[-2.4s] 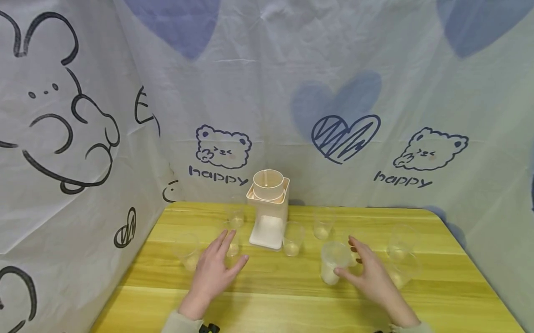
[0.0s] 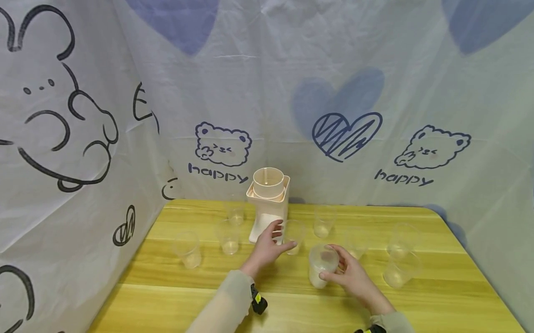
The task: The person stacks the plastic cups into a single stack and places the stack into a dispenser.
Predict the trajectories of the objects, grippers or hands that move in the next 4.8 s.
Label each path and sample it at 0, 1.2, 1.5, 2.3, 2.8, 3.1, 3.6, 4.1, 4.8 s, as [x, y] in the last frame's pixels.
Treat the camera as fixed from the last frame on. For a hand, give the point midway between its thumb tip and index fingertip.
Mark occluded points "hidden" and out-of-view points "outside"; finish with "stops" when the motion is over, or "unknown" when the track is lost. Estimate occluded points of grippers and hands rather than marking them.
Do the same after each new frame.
stack of clear plastic cups: [322, 265] [321, 266] [320, 266] [320, 265] [320, 265] [316, 263] [309, 260] stops
clear plastic cup: [293, 238] [293, 238] [294, 238] [299, 230] [305, 224] [306, 225] [305, 227] [307, 232] [309, 238]
left hand: [286, 228] [289, 226] [289, 226] [295, 220] [299, 216] [300, 216] [299, 218] [301, 221] [303, 227]
right hand: [318, 253] [318, 254] [318, 254] [318, 254] [317, 254] [313, 251] [308, 247] stops

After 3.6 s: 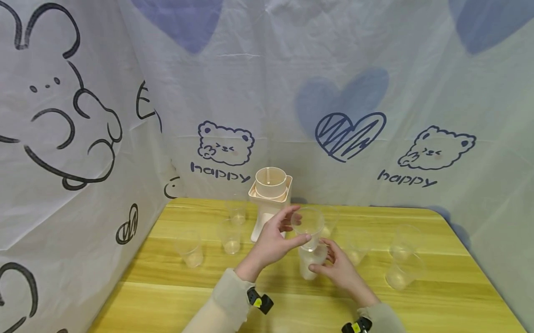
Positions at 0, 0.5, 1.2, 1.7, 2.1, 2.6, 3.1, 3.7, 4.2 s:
clear plastic cup: [308, 228] [309, 232] [311, 238] [312, 247] [311, 252] [309, 254] hidden hidden hidden
left hand: [302, 218] [303, 221] [306, 227] [306, 234] [305, 238] [302, 240] [289, 237] [254, 229] [235, 226]

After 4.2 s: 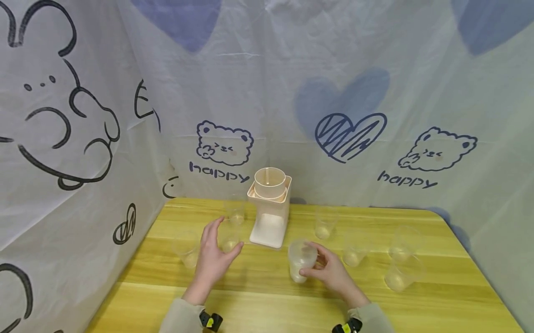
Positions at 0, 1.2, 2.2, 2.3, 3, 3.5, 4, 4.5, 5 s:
clear plastic cup: [229, 237] [229, 237] [230, 240] [230, 240] [233, 242] [242, 239] [261, 235] [280, 233] [294, 236]
left hand: [233, 227] [227, 225] [229, 226] [228, 227] [233, 227] [245, 227] [260, 225] [277, 223] [287, 226]

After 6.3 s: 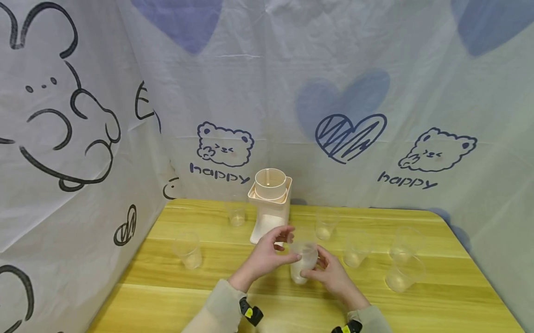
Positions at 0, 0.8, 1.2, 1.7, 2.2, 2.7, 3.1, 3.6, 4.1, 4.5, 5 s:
left hand: [295, 237] [295, 244] [293, 245] [294, 245] [276, 240] [246, 222] [234, 211] [233, 206] stops

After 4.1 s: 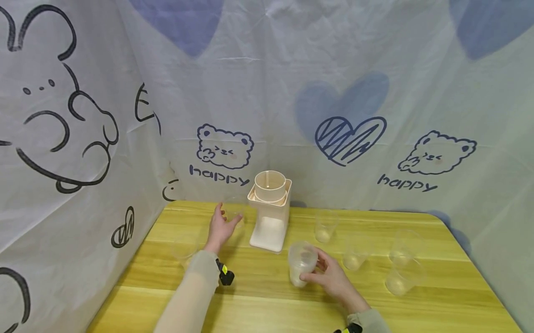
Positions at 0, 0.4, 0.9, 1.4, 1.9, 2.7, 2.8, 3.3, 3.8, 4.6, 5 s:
clear plastic cup: [236, 216] [236, 216] [236, 216] [236, 216] [237, 215] [237, 222] [237, 224] [240, 229] [245, 229] [251, 233] [257, 235]
left hand: [231, 206] [232, 204] [234, 204] [235, 205] [236, 204] [235, 208] [235, 210] [239, 215] [245, 219] [251, 225] [256, 227]

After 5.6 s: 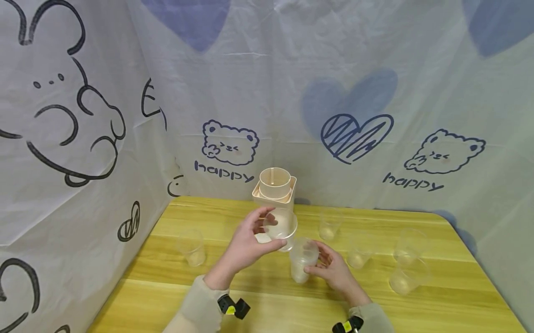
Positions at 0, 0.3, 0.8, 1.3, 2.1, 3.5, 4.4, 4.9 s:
clear plastic cup: [282, 228] [293, 234] [301, 236] [304, 239] [304, 252] [303, 256] hidden hidden
left hand: [278, 221] [288, 223] [294, 225] [297, 226] [298, 238] [296, 244] [254, 235] [220, 229]

